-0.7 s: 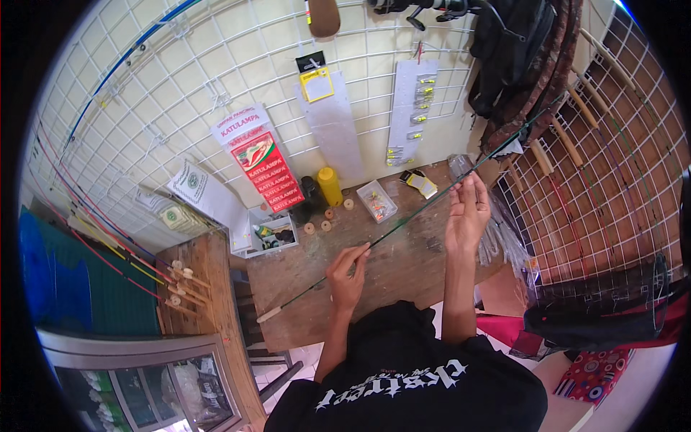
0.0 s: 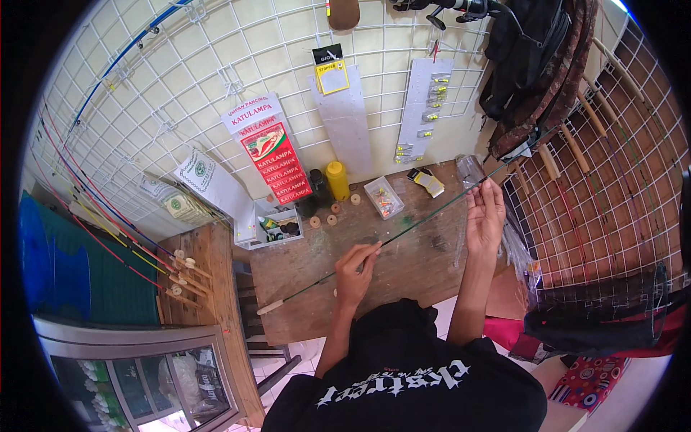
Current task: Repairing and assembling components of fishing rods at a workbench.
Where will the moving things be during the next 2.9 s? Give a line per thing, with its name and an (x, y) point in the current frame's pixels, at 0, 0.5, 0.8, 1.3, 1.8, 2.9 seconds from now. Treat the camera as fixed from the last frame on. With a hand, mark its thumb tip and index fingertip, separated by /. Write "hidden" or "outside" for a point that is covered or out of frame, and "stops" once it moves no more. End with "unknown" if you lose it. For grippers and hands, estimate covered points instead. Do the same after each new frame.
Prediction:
thin green fishing rod with wooden handle: (402, 232) (396, 245) (383, 245) (348, 250) (363, 250) (408, 220)
left hand: (375, 252)/(377, 243) (383, 256)/(390, 244) (372, 256)/(379, 243) (335, 261)/(339, 250) (343, 263)/(342, 255) (422, 219)/(422, 209)
right hand: (487, 185)/(486, 179) (497, 193)/(497, 191) (486, 195)/(487, 194) (445, 206)/(445, 205) (443, 215)/(443, 213) (463, 197)/(460, 195)

